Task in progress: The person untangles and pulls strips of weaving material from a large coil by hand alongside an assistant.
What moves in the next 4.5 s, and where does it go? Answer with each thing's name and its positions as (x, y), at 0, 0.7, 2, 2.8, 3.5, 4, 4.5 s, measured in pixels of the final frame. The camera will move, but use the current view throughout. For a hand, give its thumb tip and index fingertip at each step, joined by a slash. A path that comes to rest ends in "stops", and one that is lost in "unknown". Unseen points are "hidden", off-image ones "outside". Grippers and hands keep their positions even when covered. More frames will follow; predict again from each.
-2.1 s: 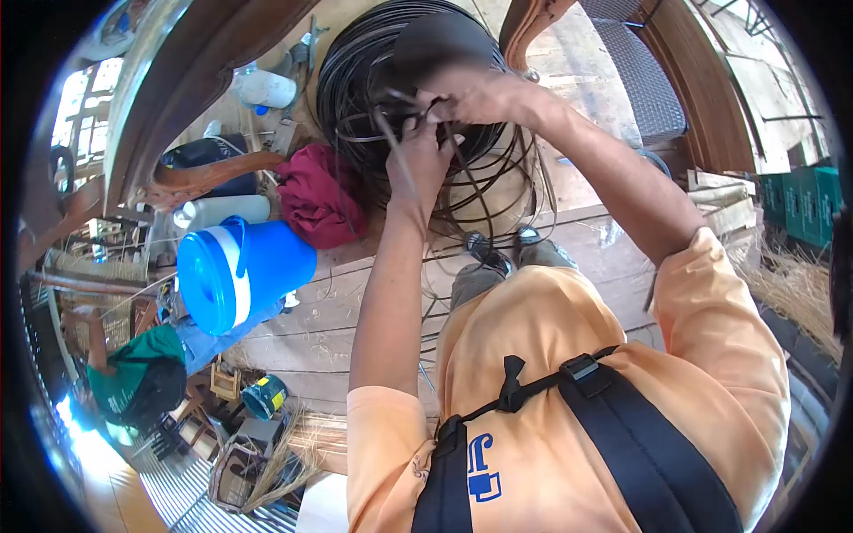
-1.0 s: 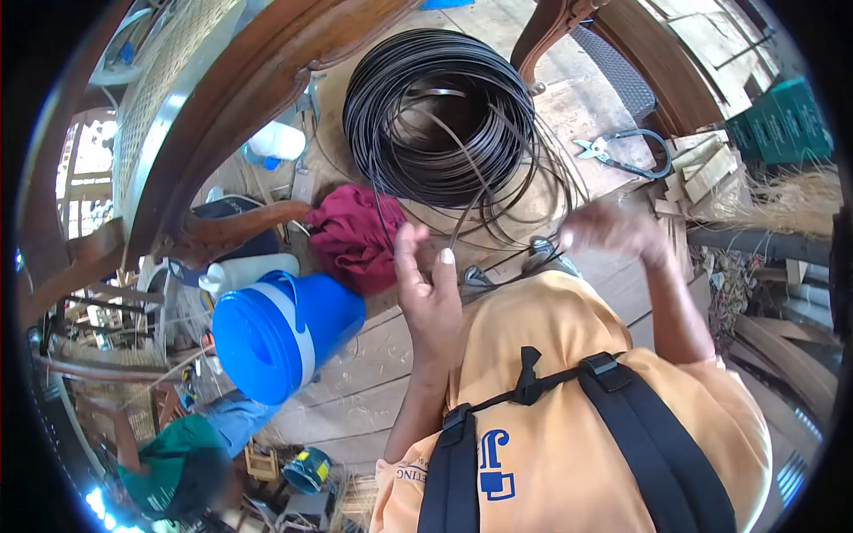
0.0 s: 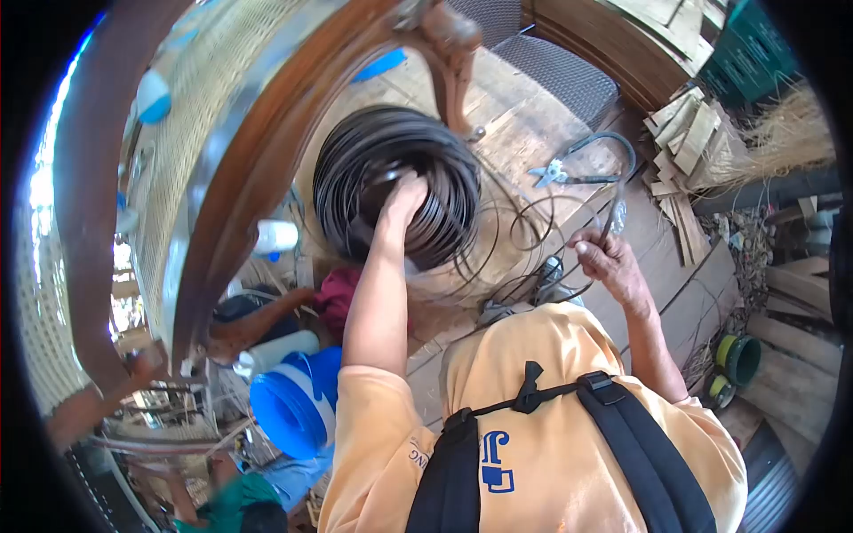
loose dark brown weaving strips: (553, 240) (530, 224) (514, 232) (573, 246) (654, 312) (570, 263) (501, 239)
left hand: (421, 183)/(423, 178) (404, 195)/(409, 195) (417, 190)/(417, 191) (397, 185)/(396, 193) (424, 180)/(421, 174) (416, 205)/(420, 195) (410, 205)/(416, 202)
right hand: (578, 246)/(572, 247) (544, 240)/(538, 239) (531, 247)/(524, 242) (555, 297)/(541, 295) (655, 356)/(627, 356) (657, 444)/(641, 435) (470, 242)/(461, 241)

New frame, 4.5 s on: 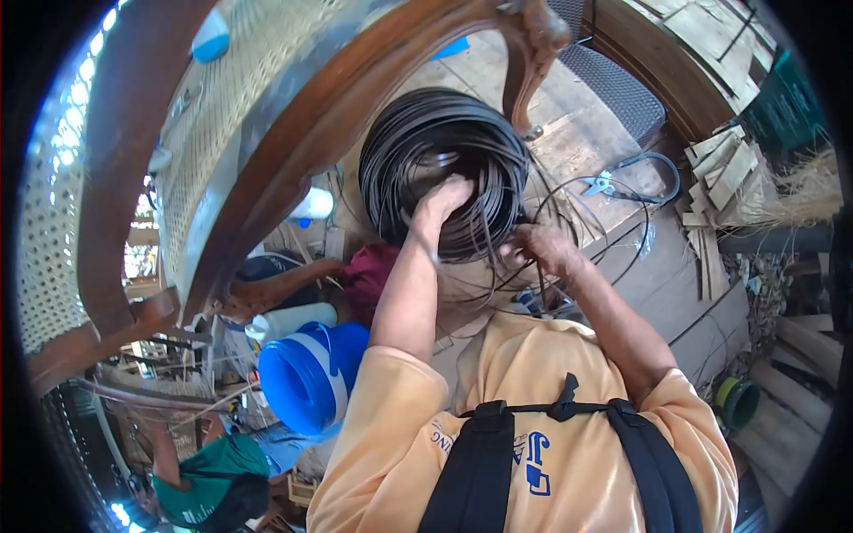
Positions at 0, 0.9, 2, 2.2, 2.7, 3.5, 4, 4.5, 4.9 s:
loose dark brown weaving strips: (546, 240) (536, 246) (543, 252) (532, 256) (526, 254) (504, 249) (517, 254) (516, 269) (510, 270)
left hand: (456, 192)/(461, 190) (444, 161)/(439, 145) (459, 202)/(453, 204) (477, 226)/(469, 215) (483, 261)/(480, 236) (435, 248)/(427, 247) (395, 203)/(387, 197) (392, 142)/(392, 132) (384, 157)/(389, 140)
right hand: (516, 237)/(507, 235) (557, 213)/(550, 207) (547, 216)/(537, 213) (518, 220)/(508, 229) (474, 222)/(482, 240) (492, 222)/(491, 214) (494, 220)/(494, 216) (491, 184)/(501, 203) (496, 180)/(501, 198)

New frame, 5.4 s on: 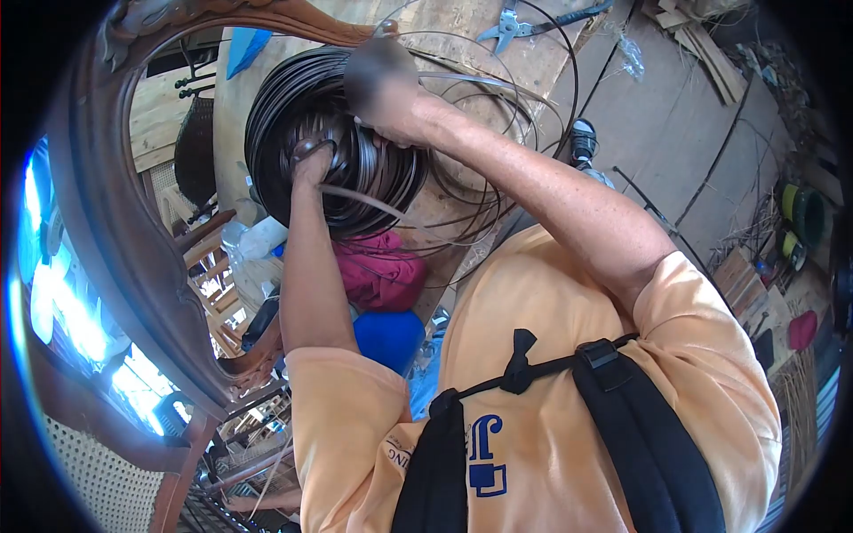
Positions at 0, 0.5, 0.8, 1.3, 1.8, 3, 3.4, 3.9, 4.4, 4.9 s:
loose dark brown weaving strips: (460, 173) (438, 155) (413, 169) (436, 161) (446, 177) (476, 117) (469, 145) (437, 155) (421, 150) (430, 161)
left hand: (322, 140)/(319, 131) (282, 178)/(287, 166) (218, 242)/(212, 218) (225, 261)/(215, 238) (276, 210)/(275, 200) (325, 204)/(294, 208) (361, 210)/(320, 185) (421, 202)/(364, 176) (402, 199)/(358, 175) (326, 129)/(333, 119)
right hand: (359, 116)/(385, 131) (354, 114)/(384, 130) (355, 134)/(385, 134) (364, 131)/(393, 131) (342, 159)/(361, 162) (384, 125)/(389, 116) (407, 123)/(423, 119) (403, 154)/(430, 146) (411, 128)/(437, 133) (407, 108)/(421, 120)

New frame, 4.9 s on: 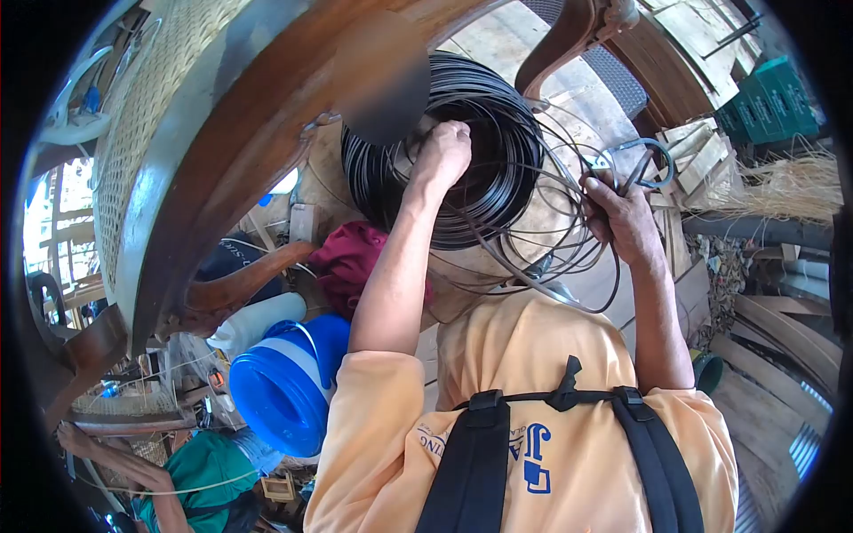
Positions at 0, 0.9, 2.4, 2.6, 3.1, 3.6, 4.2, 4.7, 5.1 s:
loose dark brown weaving strips: (573, 220) (557, 227) (567, 229) (577, 231) (573, 215) (578, 202) (580, 202) (561, 228) (555, 241)
left hand: (461, 133)/(461, 129) (473, 133)/(466, 118) (463, 145)/(452, 149) (471, 158)/(454, 163) (455, 109)/(454, 122) (454, 98)/(456, 118) (482, 155)/(479, 123) (483, 319)/(473, 299) (537, 311)/(529, 305)
right hand: (589, 182)/(587, 193) (573, 186)/(567, 194) (583, 185)/(570, 197) (588, 219)/(573, 206) (566, 202)/(562, 200) (571, 178)/(571, 178) (578, 149)/(575, 159) (545, 155)/(535, 164) (557, 148)/(550, 152)

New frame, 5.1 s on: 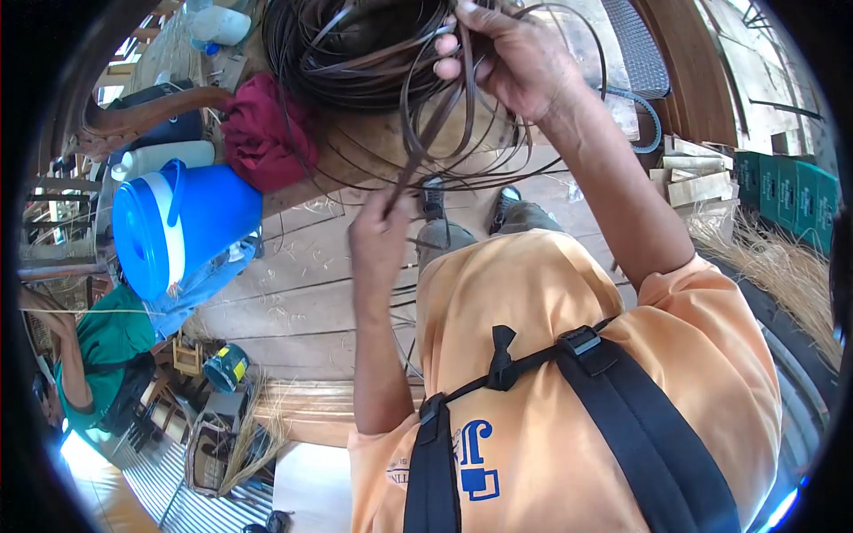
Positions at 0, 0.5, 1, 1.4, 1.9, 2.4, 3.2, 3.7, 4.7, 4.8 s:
loose dark brown weaving strips: (440, 120) (378, 153) (416, 159) (431, 156) (458, 149) (449, 157) (489, 148) (504, 223) (373, 211) (362, 207)
left hand: (405, 207)/(402, 199) (252, 351)/(254, 340) (248, 336)/(264, 326) (277, 319)/(291, 310) (374, 223)/(378, 217) (400, 195)/(407, 190) (269, 315)/(285, 298) outside (197, 391)/(192, 377) (218, 293)/(219, 271)
right hand: (461, 3)/(452, 7) (427, 46)/(412, 77) (571, 164)/(566, 162) (524, 226)/(517, 228) (575, 142)/(576, 150) (508, 133)/(522, 153) (589, 144)/(584, 138) (551, 176)/(542, 168) (361, 47)/(374, 37) (365, 62)/(382, 52)

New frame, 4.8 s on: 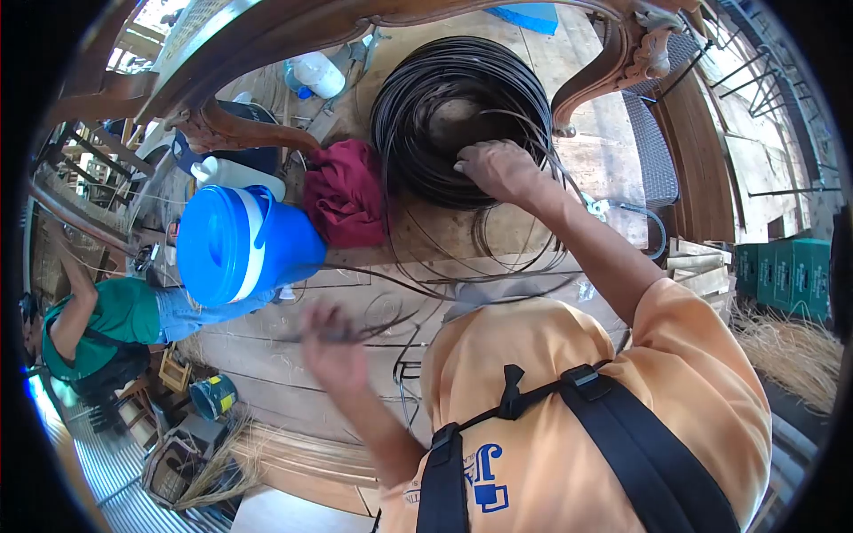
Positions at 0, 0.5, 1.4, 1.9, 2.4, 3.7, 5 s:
loose dark brown weaving strips: (446, 282) (460, 262) (460, 244) (464, 250) (464, 259) (543, 180) (562, 200)
left hand: (303, 322)/(304, 303) (388, 201)/(395, 191) (439, 171)/(420, 178) (442, 172)/(420, 171) (439, 177)/(421, 171) (415, 186)/(418, 198) (483, 244)/(486, 237)
right hand: (461, 164)/(472, 158) (451, 95)/(443, 96) (424, 142)/(419, 135) (429, 120)/(432, 120) (424, 130)/(420, 124) (623, 58)/(593, 65) (652, 69)/(632, 66)

